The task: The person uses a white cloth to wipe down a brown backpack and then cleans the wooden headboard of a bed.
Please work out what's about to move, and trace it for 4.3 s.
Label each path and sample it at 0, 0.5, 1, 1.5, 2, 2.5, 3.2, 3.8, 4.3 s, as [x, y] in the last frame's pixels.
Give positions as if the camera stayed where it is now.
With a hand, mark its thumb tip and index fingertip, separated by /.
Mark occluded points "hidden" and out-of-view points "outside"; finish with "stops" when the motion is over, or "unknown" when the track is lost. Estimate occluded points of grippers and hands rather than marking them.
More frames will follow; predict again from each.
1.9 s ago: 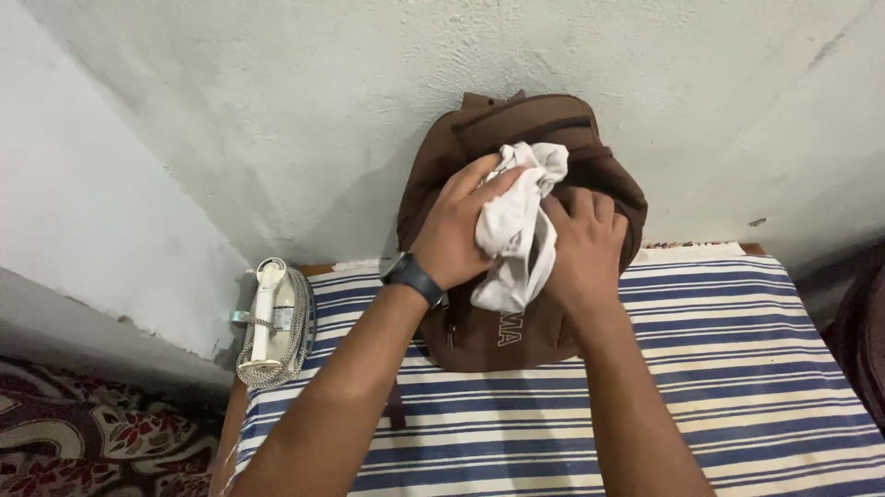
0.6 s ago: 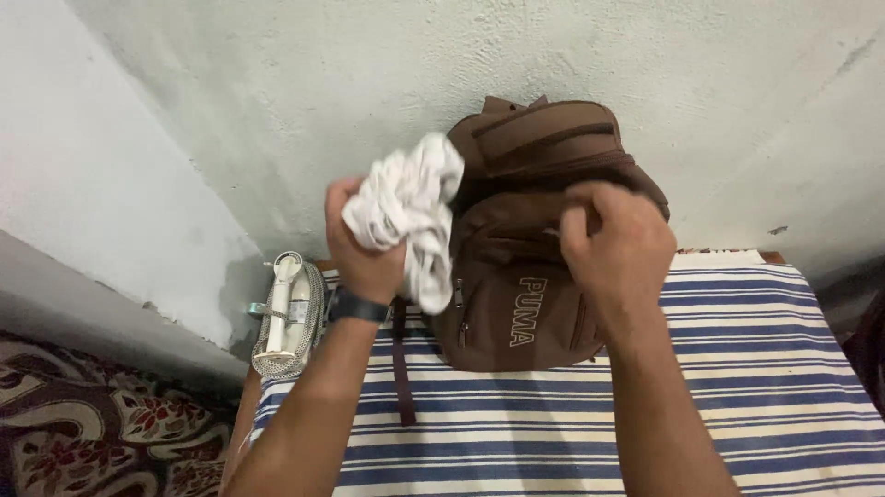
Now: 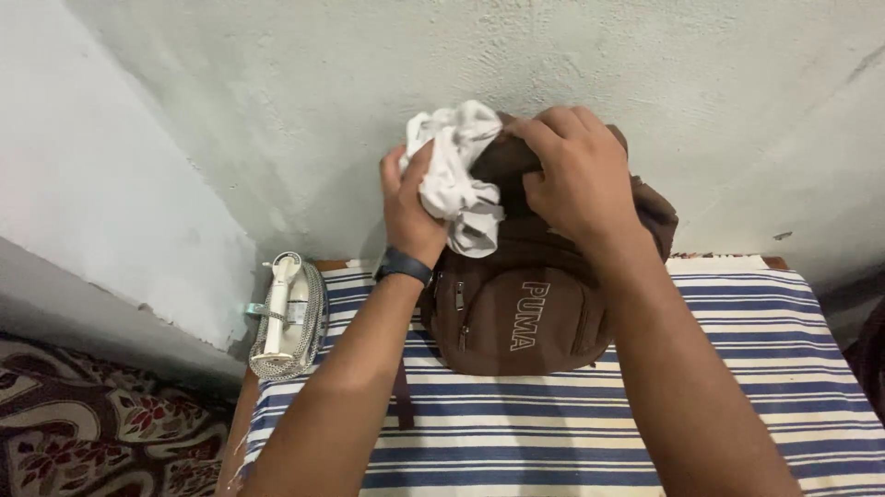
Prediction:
white cloth: [455, 173] [431, 227] [427, 180] [599, 147] [654, 213] [644, 312] outside outside outside
brown Puma backpack: [542, 246] [541, 248] [551, 244] [550, 255] [535, 272] [547, 345] outside outside outside
left hand: [463, 195]/[438, 139] [427, 251]/[406, 205] [441, 216]/[432, 185] [525, 167]/[532, 97] [520, 213]/[528, 173] [482, 319]/[488, 289] outside outside outside
right hand: [534, 172]/[514, 128] [541, 184]/[517, 148] [459, 267]/[489, 149] [624, 138]/[645, 91] [692, 203]/[704, 175] [669, 302]/[646, 282] outside/[631, 486] outside outside

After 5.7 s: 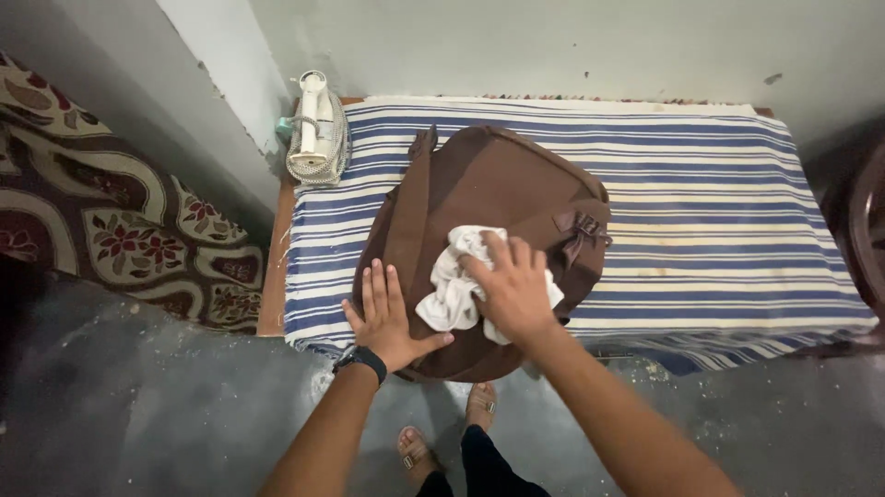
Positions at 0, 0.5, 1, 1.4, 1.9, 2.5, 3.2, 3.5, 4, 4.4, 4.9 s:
white cloth: [467, 279] [558, 207] [419, 279] [447, 223] [514, 148] [383, 256] [451, 136] [498, 126] [613, 140] [593, 145] [523, 134]
left hand: [451, 343]/[385, 268] [449, 341]/[387, 268] [449, 342]/[405, 269] [447, 338]/[381, 265] [445, 339]/[378, 265] [447, 342]/[395, 285] [406, 270]/[384, 250] [461, 173]/[456, 145] [506, 151]/[489, 120] [510, 134]/[498, 122] [499, 149]/[487, 127]
right hand: [481, 301]/[462, 258] [568, 214]/[569, 177] [437, 276]/[417, 254] [472, 225]/[460, 189] [526, 154]/[535, 114] [400, 261]/[372, 231] [459, 126]/[464, 97] [515, 114]/[520, 93] [631, 129]/[642, 125] [603, 136]/[599, 123] [523, 139]/[517, 116]

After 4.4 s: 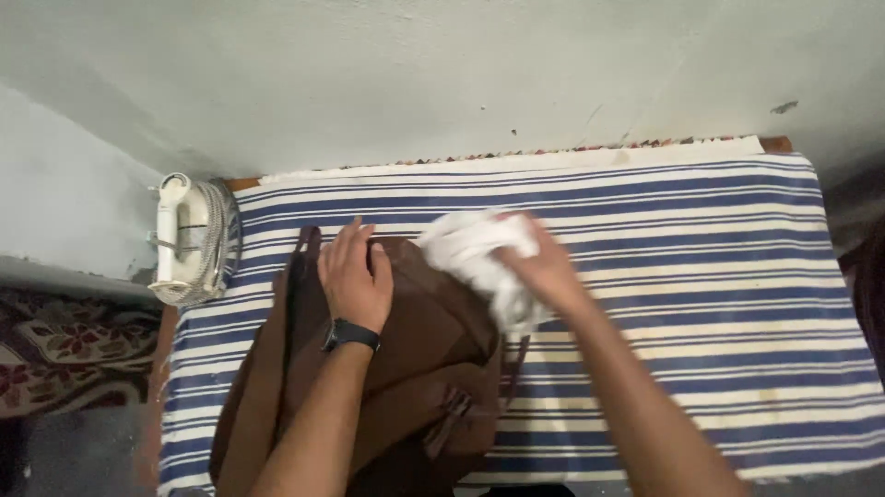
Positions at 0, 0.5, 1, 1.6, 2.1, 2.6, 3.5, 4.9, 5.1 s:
white cloth: [484, 258] [408, 236] [479, 294] [404, 232] [465, 275] [405, 232] [509, 315] [536, 319] [536, 319]
left hand: [379, 246]/[370, 227] [378, 256]/[362, 229] [366, 248]/[363, 231] [367, 251]/[361, 232] [374, 239]/[368, 237] [366, 236]/[364, 227] [381, 239]/[379, 241] [338, 377]/[344, 333] [312, 407]/[314, 364]
right hand: [492, 250]/[496, 223] [395, 253]/[391, 218] [474, 336]/[464, 291] [398, 232]/[400, 221] [466, 278]/[461, 255] [405, 235]/[394, 214] [502, 327]/[500, 293] [317, 424]/[312, 360] [313, 447]/[298, 394]

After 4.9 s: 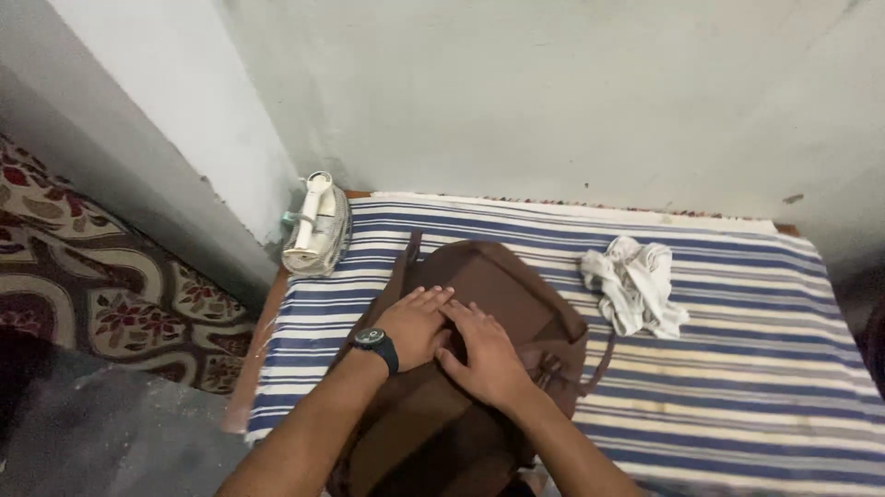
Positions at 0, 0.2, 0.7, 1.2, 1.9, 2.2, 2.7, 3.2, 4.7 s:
brown Puma backpack: [459, 370] [459, 370] [459, 370] [459, 370] [451, 363] [458, 356] [483, 279] [554, 208] [493, 173]
left hand: [446, 333]/[450, 302] [424, 352]/[428, 320] [376, 387]/[374, 333] [337, 377]/[315, 350] [348, 358]/[315, 336] [344, 324]/[355, 300] [348, 221]/[366, 233] [486, 159]/[461, 108] [450, 60]/[439, 70]
right hand: [441, 354]/[445, 304] [429, 378]/[426, 331] [375, 462]/[394, 381] outside/[367, 445] [405, 491]/[367, 436] [423, 471]/[390, 427] [557, 278]/[538, 237] [650, 139]/[663, 144] [627, 44]/[626, 85]

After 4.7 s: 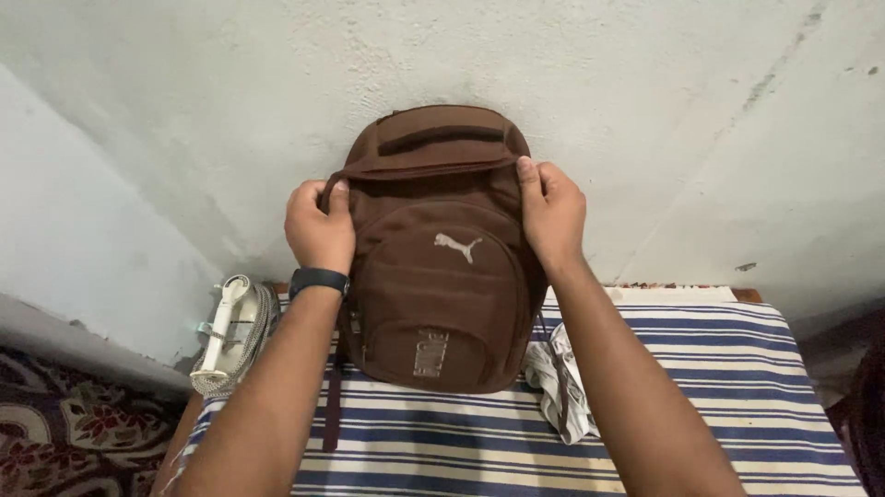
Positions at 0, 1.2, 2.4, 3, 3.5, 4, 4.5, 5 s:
white cloth: [560, 382] [581, 384] outside outside outside outside hidden hidden
brown Puma backpack: [440, 253] [452, 267] [452, 267] hidden hidden hidden hidden hidden
left hand: [341, 184]/[332, 193] [454, 419]/[444, 388] outside outside outside unknown
right hand: [524, 160]/[533, 196] [569, 349]/[595, 362] outside outside outside unknown

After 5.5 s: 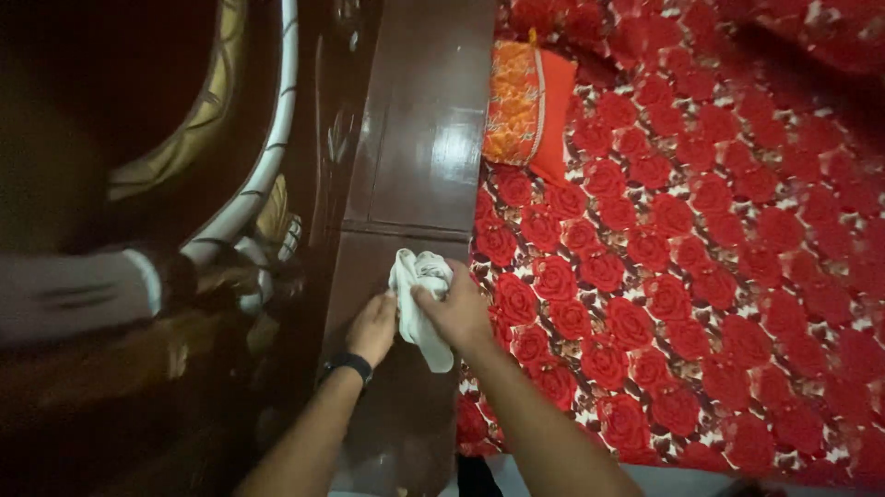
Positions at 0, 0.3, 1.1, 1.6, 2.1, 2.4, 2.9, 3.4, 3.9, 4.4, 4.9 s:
white cloth: [422, 301] [423, 272] [415, 248] [387, 220] [379, 223] [384, 239] [373, 229] [367, 227] [357, 314] [367, 268] [352, 352]
left hand: [389, 291]/[392, 294] [399, 342]/[376, 291] [398, 372]/[379, 293] [397, 371]/[377, 292] [396, 370]/[377, 294] [393, 375]/[375, 309] [396, 371]/[378, 301] [393, 359]/[369, 296] [379, 395]/[340, 373] [372, 408]/[330, 390] [359, 431]/[316, 418]
right hand: [411, 289]/[444, 258] [396, 310]/[427, 254] [388, 287]/[408, 233] [360, 261]/[370, 205] [377, 263]/[353, 228] [370, 288]/[359, 239] [351, 273]/[349, 234] [343, 271]/[341, 236] [343, 367]/[331, 333] [350, 319]/[341, 277] [343, 404]/[328, 364]

